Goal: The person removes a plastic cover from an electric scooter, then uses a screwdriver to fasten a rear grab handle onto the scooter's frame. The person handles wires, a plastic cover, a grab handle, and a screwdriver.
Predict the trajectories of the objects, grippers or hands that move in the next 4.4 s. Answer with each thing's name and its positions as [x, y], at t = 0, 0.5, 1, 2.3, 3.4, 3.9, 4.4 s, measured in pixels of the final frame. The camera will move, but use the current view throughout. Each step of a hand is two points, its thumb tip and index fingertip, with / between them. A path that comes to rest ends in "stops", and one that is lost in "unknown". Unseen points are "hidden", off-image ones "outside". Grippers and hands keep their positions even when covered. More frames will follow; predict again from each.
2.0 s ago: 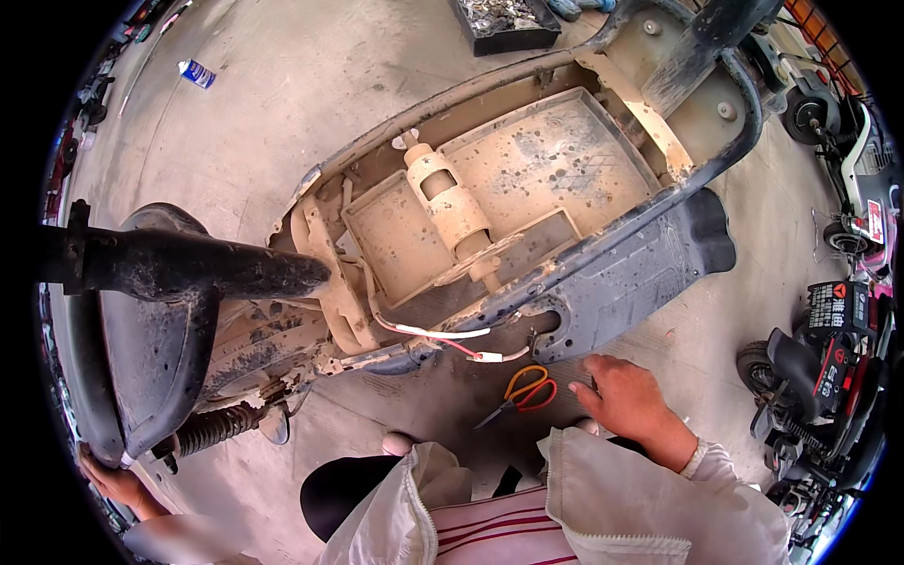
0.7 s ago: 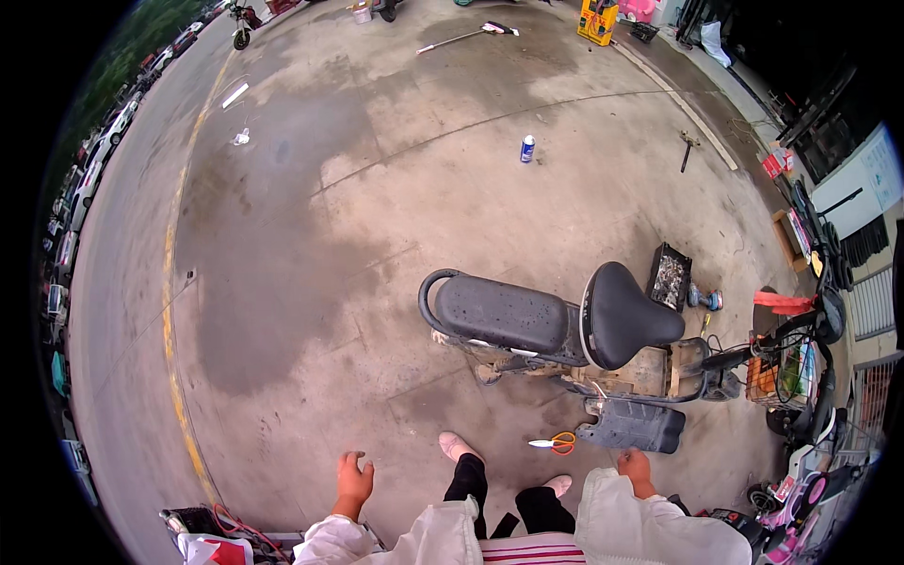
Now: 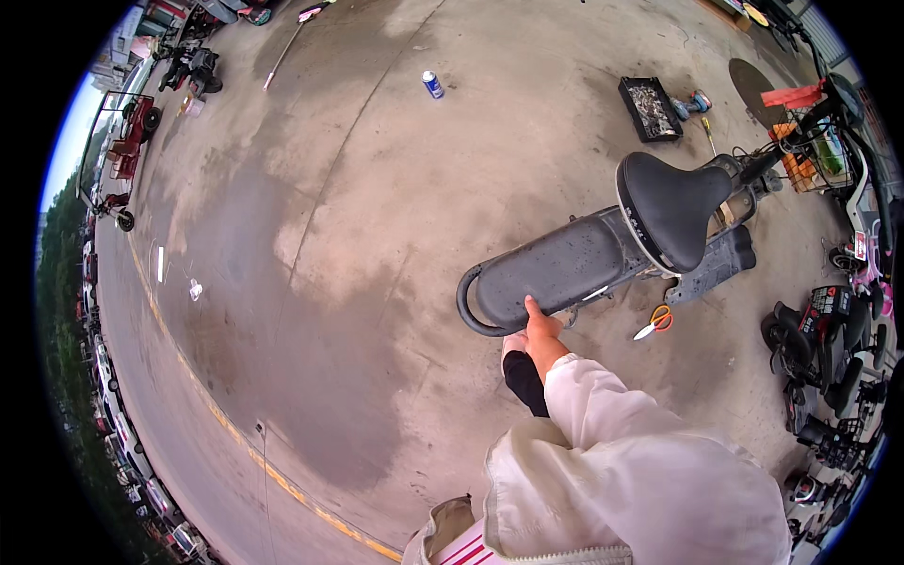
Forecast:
black padded rear seat cover: [551, 271] [557, 260] [438, 210] [514, 220] [554, 257] [559, 269] [560, 270]
left hand: [438, 523]/[438, 522] [445, 305]/[441, 294] [416, 223]/[440, 229] [495, 238]/[510, 245] [531, 237]/[522, 241] [534, 255]/[523, 241] [538, 254]/[530, 238]
right hand: [526, 297]/[535, 317] [525, 289]/[533, 295] [415, 269]/[443, 258] [435, 295]/[483, 271] [486, 303]/[535, 310] [497, 318]/[541, 329] [499, 316]/[542, 324]

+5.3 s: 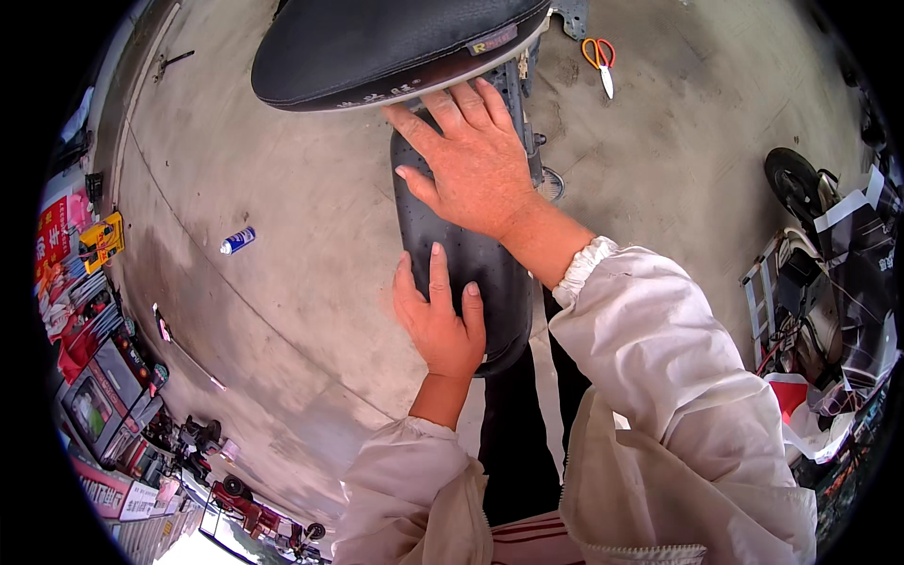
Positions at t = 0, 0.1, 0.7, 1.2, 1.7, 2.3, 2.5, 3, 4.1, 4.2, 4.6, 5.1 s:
black padded rear seat cover: [460, 243] [463, 240] [466, 230] [464, 225] [480, 186] [458, 214] [465, 212] [470, 218] [482, 225] stops
left hand: [469, 286]/[438, 248] [488, 299]/[464, 259] [508, 306]/[483, 269] [503, 310]/[484, 276] [519, 327]/[507, 311] [526, 292]/[499, 275] [530, 293]/[503, 271] [523, 317]/[461, 268] [350, 390]/[334, 371] [320, 411]/[308, 397] [247, 384]/[240, 370] [178, 280]/[178, 269]
right hand: [418, 172]/[402, 112] [420, 177]/[403, 123] [427, 169]/[408, 117] [423, 159]/[407, 106] [435, 289]/[397, 253] [409, 162]/[371, 121] [422, 145]/[401, 107] [415, 145]/[399, 107] [447, 148]/[429, 98] [451, 153]/[435, 103] [457, 170]/[446, 117] [475, 200]/[504, 184]

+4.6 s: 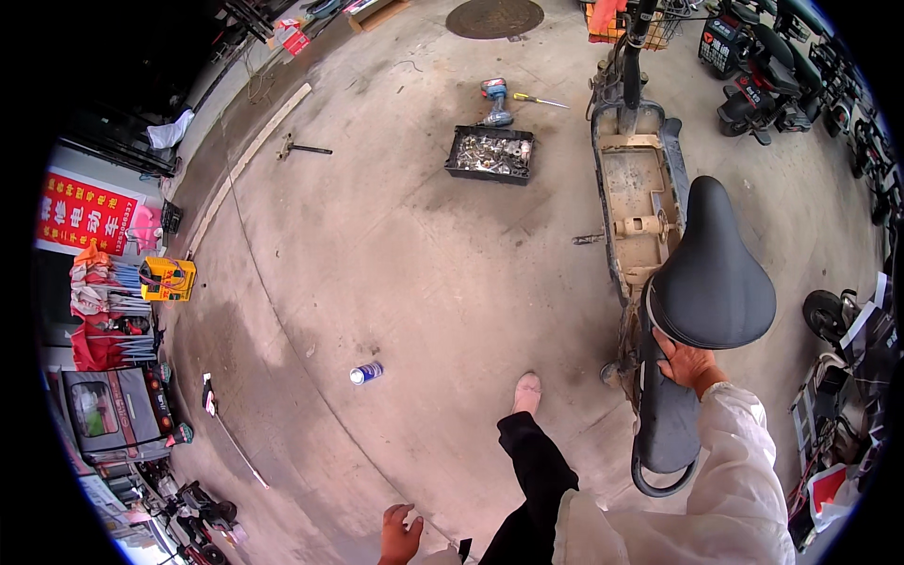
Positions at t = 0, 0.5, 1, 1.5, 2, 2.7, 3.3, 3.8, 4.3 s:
yellow and grey screwdriver: [537, 100] [537, 100] [537, 100] [537, 100] [537, 100] [523, 106] [507, 149] [504, 152] [505, 156]
left hand: [420, 520]/[413, 506] [351, 406]/[349, 393] [321, 242]/[325, 239] [433, 161]/[439, 157] [511, 107]/[517, 102] [512, 117]/[520, 121] [472, 155]/[483, 142] [469, 180]/[481, 176] [469, 175]/[474, 166]
right hand: [659, 367]/[658, 331] [669, 387]/[686, 377] [658, 406]/[673, 417] [531, 204]/[545, 203] [530, 168]/[536, 171] [520, 156]/[533, 154] [495, 147]/[501, 155] [491, 146]/[500, 158] [492, 150]/[501, 163]

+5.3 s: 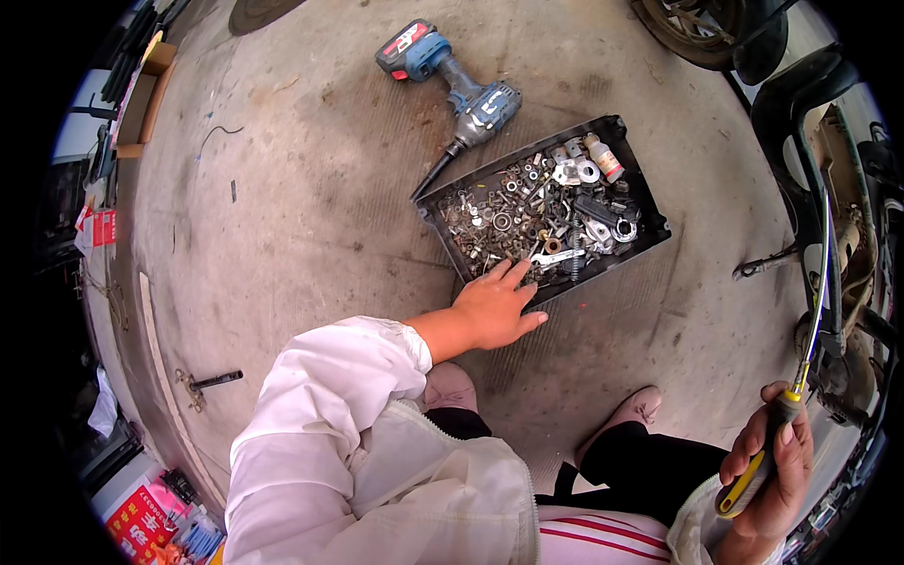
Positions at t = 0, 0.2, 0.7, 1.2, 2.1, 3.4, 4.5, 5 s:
yellow and grey screwdriver: [798, 384] [800, 385] [798, 384] [799, 387] [793, 370] [766, 370] [658, 380] [665, 375]
small metal screw: hidden hidden hidden hidden [490, 200] [462, 190] [531, 240] [527, 239]
left hand: [539, 315]/[530, 282] [539, 322]/[530, 289] [525, 323]/[528, 293] [486, 249]/[466, 217] [489, 206]/[491, 200] [446, 178]/[471, 183] [509, 222]/[528, 220] [507, 222]/[527, 226]
right hand: [795, 416]/[772, 383] [797, 418]/[775, 384] [797, 417]/[773, 388] [797, 418]/[772, 389] [790, 406]/[766, 379] [761, 417]/[739, 381] [671, 437]/[697, 378] [690, 429]/[716, 387]

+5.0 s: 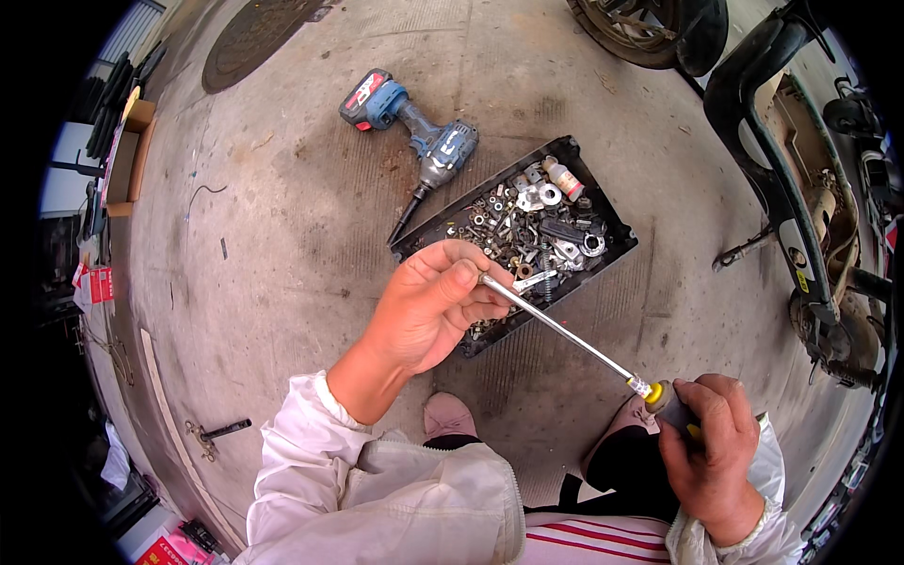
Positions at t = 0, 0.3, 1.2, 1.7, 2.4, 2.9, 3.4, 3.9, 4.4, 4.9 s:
yellow and grey screwdriver: [631, 380] [629, 380] [605, 405] [614, 379] [601, 388] [590, 403] [583, 416] [572, 425] [608, 389] [703, 492]
small metal screw: [479, 275] [464, 268] [469, 291] [480, 265] [467, 275] [440, 283] [431, 290] [414, 297] [371, 256] hidden
left hand: [459, 263]/[478, 263] [438, 262]/[469, 261] [452, 278]/[468, 281] [464, 273]/[494, 256] [451, 273]/[477, 264] [421, 281]/[445, 275] [409, 288]/[434, 279] [394, 296]/[414, 285] [361, 258]/[375, 241] [876, 153]/[853, 165]
right hand: [668, 427]/[684, 384] [661, 430]/[680, 383] [638, 445]/[636, 426] [640, 421]/[641, 411] [633, 427]/[625, 427] [623, 454]/[627, 443] [621, 461]/[627, 445] [617, 468]/[616, 447] [656, 448]/[667, 407] [800, 453]/[810, 413]

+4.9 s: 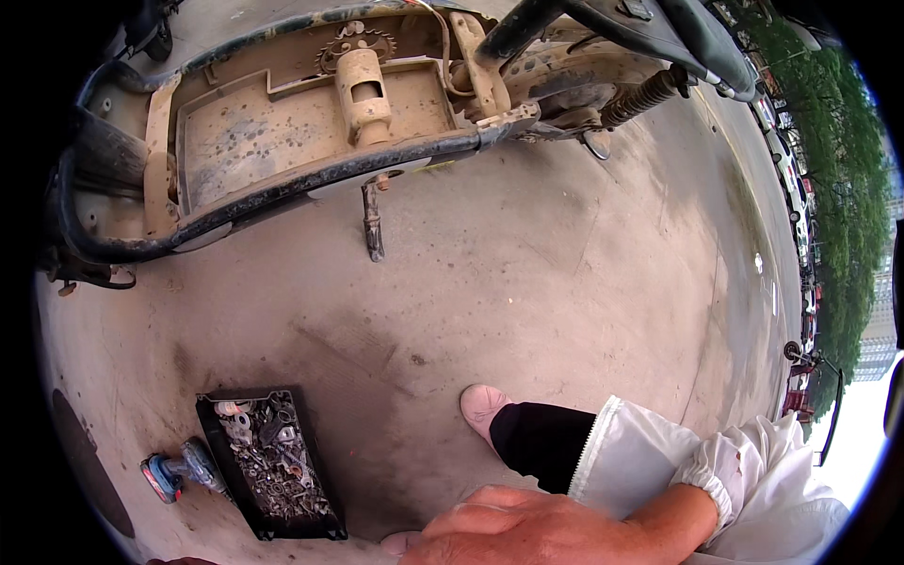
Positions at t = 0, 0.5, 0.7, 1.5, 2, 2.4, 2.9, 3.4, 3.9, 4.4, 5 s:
yellow and grey screwdriver: outside outside [779, 458] [796, 109] [739, 45] [687, 3] [647, 31] [625, 56] [622, 63] [637, 57] [636, 59]
small metal screw: hidden hidden hidden [821, 135] [756, 59] [726, 28] [687, 52] [703, 79] [693, 59] [689, 33] [698, 43]
right hand: outside outside [779, 466]/[777, 433] [792, 112]/[785, 90] [738, 49]/[730, 35] [682, 5]/outside [645, 31]/[638, 26] [617, 49]/[610, 48] [609, 57]/[601, 57] [612, 58]/[607, 52] [616, 56]/[610, 51]

